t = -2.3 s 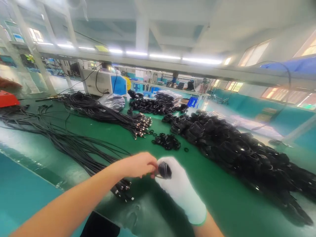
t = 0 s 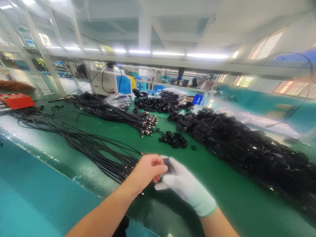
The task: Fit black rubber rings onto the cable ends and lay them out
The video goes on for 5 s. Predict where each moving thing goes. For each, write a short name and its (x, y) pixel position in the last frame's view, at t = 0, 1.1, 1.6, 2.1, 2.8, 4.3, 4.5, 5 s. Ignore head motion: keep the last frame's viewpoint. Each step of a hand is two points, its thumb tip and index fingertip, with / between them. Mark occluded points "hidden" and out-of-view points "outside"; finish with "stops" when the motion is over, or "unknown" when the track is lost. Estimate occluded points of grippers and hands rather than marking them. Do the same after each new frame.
coiled black cable: (166, 165) (165, 166) (163, 168) (167, 164) (174, 167) hidden hidden hidden
left hand: (166, 169)/(164, 172) (158, 161)/(166, 159) (161, 166)/(167, 157) (156, 151)/(160, 149) (157, 156)/(158, 157) unknown
right hand: (164, 177)/(158, 162) (165, 173)/(158, 161) (166, 169)/(158, 164) (165, 171)/(165, 159) (176, 175)/(175, 157) (201, 117)/(201, 115) (198, 141)/(196, 138) (210, 161)/(206, 156)

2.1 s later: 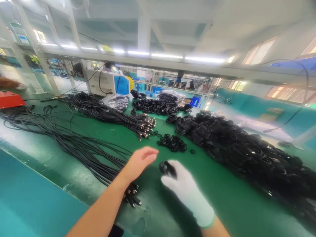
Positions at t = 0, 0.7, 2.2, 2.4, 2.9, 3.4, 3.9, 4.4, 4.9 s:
coiled black cable: (167, 170) (175, 173) hidden hidden hidden hidden hidden hidden hidden
black rubber ring: hidden hidden hidden hidden hidden (169, 154) (172, 161) (176, 170) hidden
left hand: (156, 156)/(160, 154) (156, 162)/(158, 162) unknown
right hand: (165, 178)/(165, 165) (176, 182)/(175, 162) (201, 120)/(201, 119) (199, 145)/(196, 142) (211, 167)/(206, 161) (183, 173)/(179, 161) (193, 163)/(187, 158) (181, 165)/(181, 168) (182, 164)/(183, 164)

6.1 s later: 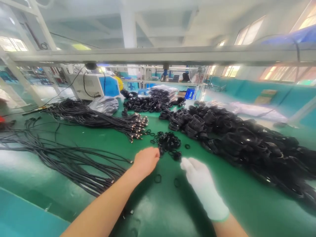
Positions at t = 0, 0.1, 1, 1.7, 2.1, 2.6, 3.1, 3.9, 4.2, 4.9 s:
small clump of black rubber rings: (161, 152) (162, 152) (170, 175) (174, 176) (165, 170) (167, 169) (168, 171) (171, 176) (169, 174) (166, 170)
left hand: (156, 157)/(158, 158) (159, 158)/(161, 156) (158, 170)/(160, 171) (160, 158)/(159, 160) (164, 166)/(164, 166) (164, 165)/(164, 166) (155, 162)/(157, 164) (165, 170)/(164, 171) (160, 165)/(161, 167) (163, 166)/(164, 167)
right hand: (183, 159)/(183, 170) (184, 158)/(183, 168) (181, 164)/(178, 163) (175, 167)/(175, 165) (171, 169)/(169, 164) (169, 169)/(169, 169) (171, 164)/(173, 166) (176, 164)/(174, 162) (181, 161)/(180, 160) (171, 169)/(171, 171)

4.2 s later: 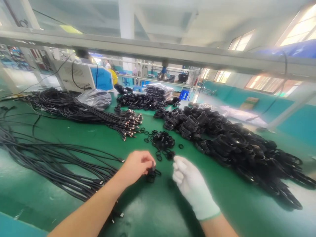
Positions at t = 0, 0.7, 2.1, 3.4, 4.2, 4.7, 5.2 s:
small clump of black rubber rings: (163, 174) (160, 170) (156, 172) (163, 165) (164, 167) (164, 169) (161, 169)
left hand: (155, 165)/(155, 167) (157, 166)/(158, 167) (160, 169)/(159, 170) (160, 167)/(160, 171) (163, 168)/(160, 173) (163, 167)/(160, 172) (159, 166)/(160, 172)
right hand: (177, 161)/(175, 160) (166, 170)/(166, 171) (160, 173)/(156, 175) (167, 164)/(162, 168) (160, 170)/(162, 176) (167, 163)/(166, 166) (165, 164)/(163, 172)

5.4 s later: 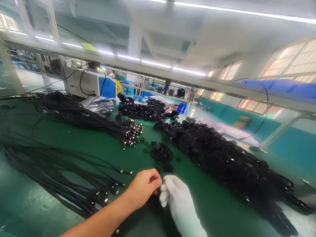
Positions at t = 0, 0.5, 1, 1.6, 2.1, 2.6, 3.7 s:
small tangle of black rubber rings: hidden hidden hidden hidden hidden (150, 159) (152, 165)
left hand: (159, 181)/(160, 184) (157, 184)/(155, 189) (161, 173)/(160, 175) (160, 173)/(157, 175) (146, 164)/(145, 166) (143, 159)/(147, 158) (155, 164)/(153, 163)
right hand: (167, 177)/(164, 183) (164, 186)/(163, 192) (172, 181)/(169, 184) (171, 179)/(168, 179) (174, 183)/(169, 180) (173, 180)/(169, 176) (164, 174)/(164, 170)

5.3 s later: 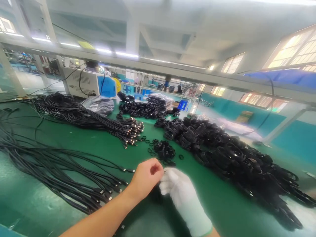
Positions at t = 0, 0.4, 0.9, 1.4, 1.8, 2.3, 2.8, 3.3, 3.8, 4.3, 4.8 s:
small tangle of black rubber rings: (164, 172) (165, 173) (170, 172) (174, 170) (177, 169) (165, 178) (166, 171) (166, 164) (165, 171) (165, 178) hidden
left hand: (161, 173)/(162, 175) (162, 173)/(166, 174) (160, 181)/(160, 185) (155, 168)/(157, 167) (143, 161)/(145, 161) (161, 176)/(161, 178) (147, 162)/(147, 164) (160, 163)/(160, 166) (166, 177)/(170, 181) (160, 176)/(163, 182) (148, 167)/(148, 171)

